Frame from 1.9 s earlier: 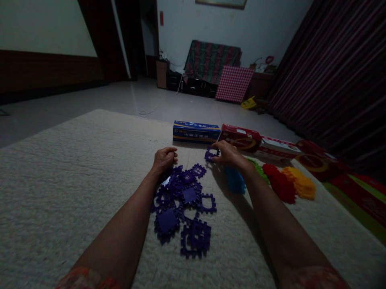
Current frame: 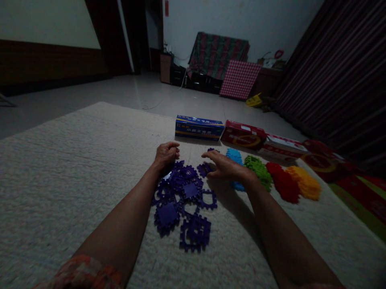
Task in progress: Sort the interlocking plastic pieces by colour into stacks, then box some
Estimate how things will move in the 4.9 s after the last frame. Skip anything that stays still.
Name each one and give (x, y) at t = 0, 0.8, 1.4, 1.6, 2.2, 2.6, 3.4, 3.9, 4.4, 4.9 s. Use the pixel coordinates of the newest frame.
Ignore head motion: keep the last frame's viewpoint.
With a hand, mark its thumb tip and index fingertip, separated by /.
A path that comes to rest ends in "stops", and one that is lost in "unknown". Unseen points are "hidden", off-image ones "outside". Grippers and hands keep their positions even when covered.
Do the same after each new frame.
purple square window piece: (206, 169) (216, 149) (214, 151) (214, 151) (214, 151) (214, 151) (214, 151) hidden hidden hidden
purple square cut-out piece: (189, 173) (189, 173) (189, 173) (189, 173) (193, 172) (194, 161) (200, 169) (214, 149) stops
right hand: (210, 174)/(200, 158) (217, 153)/(213, 144) (203, 163)/(197, 156) (193, 171)/(188, 164) (195, 180)/(186, 168) (197, 162)/(192, 163) (203, 175)/(199, 167) (218, 152)/(214, 144) (214, 156)/(209, 150) (197, 177)/(193, 177)

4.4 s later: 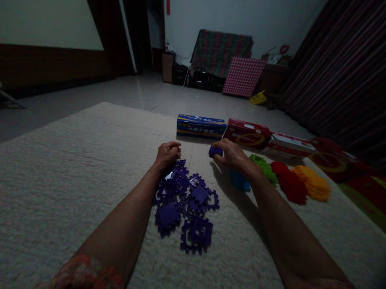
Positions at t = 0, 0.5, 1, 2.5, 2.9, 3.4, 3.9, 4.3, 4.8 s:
purple square window piece: (195, 181) (196, 181) (200, 169) (216, 148) stops
purple solid square piece: (200, 194) (200, 194) (200, 194) (200, 194) (200, 194) (200, 194) (202, 196) (199, 169) (201, 176)
right hand: (216, 155)/(211, 149) (198, 176)/(195, 177) (205, 163)/(202, 163) (217, 155)/(213, 147) (220, 152)/(217, 143) (212, 167)/(207, 163) (204, 188)/(200, 189) (206, 170)/(207, 169) (209, 185)/(205, 176)

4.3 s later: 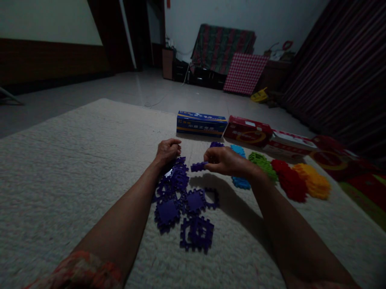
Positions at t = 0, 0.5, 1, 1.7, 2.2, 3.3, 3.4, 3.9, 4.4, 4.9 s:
purple solid square piece: (199, 166) (200, 173) (200, 170) (217, 145) (217, 144) (217, 144) (217, 144) (217, 144) (217, 144) hidden
purple square cut-out piece: hidden (180, 179) (180, 179) (180, 179) (180, 179) (181, 179) (181, 179) (191, 165) (204, 168) (211, 152)
right hand: (206, 167)/(207, 166) (209, 182)/(205, 173) (207, 176)/(204, 170) (221, 149)/(218, 143) (204, 158)/(197, 153) (184, 188)/(193, 185) (183, 187)/(192, 185) (198, 166)/(200, 167) (211, 176)/(208, 166) (212, 161)/(209, 147)

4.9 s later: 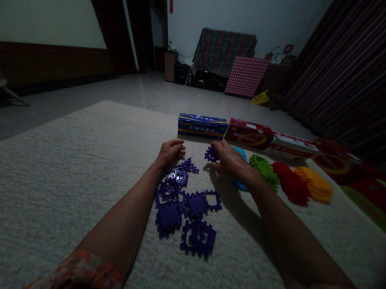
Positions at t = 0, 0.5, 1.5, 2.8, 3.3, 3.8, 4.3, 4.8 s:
purple square cut-out piece: (212, 154) (215, 151) (213, 155) (216, 151) (216, 150) (217, 147) stops
right hand: (213, 163)/(210, 149) (220, 159)/(214, 147) (216, 155)/(210, 152) (221, 153)/(214, 150) (221, 152)/(214, 148) (222, 153)/(217, 144) (191, 171)/(183, 160) (189, 183)/(174, 173)

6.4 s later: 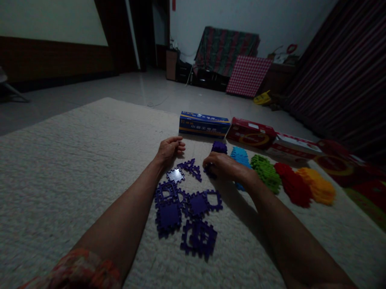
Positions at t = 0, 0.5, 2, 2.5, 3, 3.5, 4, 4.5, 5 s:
purple square window piece: (211, 169) (213, 171) (218, 149) (219, 147) stops
purple solid square piece: (176, 175) (176, 175) (176, 175) (176, 175) (176, 175) (175, 174) (193, 160) (197, 160) (204, 166)
left hand: (180, 145)/(182, 139) (180, 145)/(182, 139) (181, 144)/(182, 139) (181, 145)/(182, 139) (176, 141)/(175, 135) stops
right hand: (214, 167)/(203, 168) (218, 180)/(208, 171) (224, 152)/(218, 149) (222, 150)/(219, 147) (187, 180)/(181, 179) (187, 176)/(184, 178) (203, 163)/(201, 167) (202, 162)/(204, 164) (212, 160)/(209, 166)

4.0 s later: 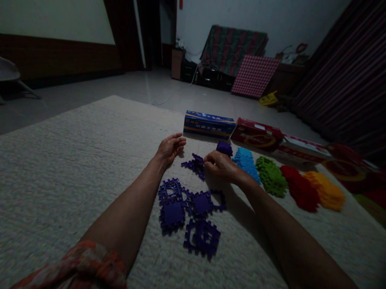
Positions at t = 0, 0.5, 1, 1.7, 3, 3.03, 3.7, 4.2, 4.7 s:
purple solid square piece: (198, 160) (202, 160) (208, 165) (220, 157) (224, 147) stops
left hand: (181, 141)/(181, 133) (182, 140)/(182, 134) (181, 141)/(182, 134) (182, 141)/(183, 135) (182, 141)/(183, 134) (182, 141)/(183, 134) (184, 142)/(184, 135) (186, 145)/(186, 139) (187, 145)/(186, 141)
right hand: (207, 163)/(205, 167) (207, 162)/(209, 164) (217, 160)/(213, 166) (225, 157)/(224, 160) (231, 155)/(230, 153) (231, 154)/(230, 153) (212, 172)/(210, 174) (215, 193)/(210, 190) (215, 190)/(211, 190)

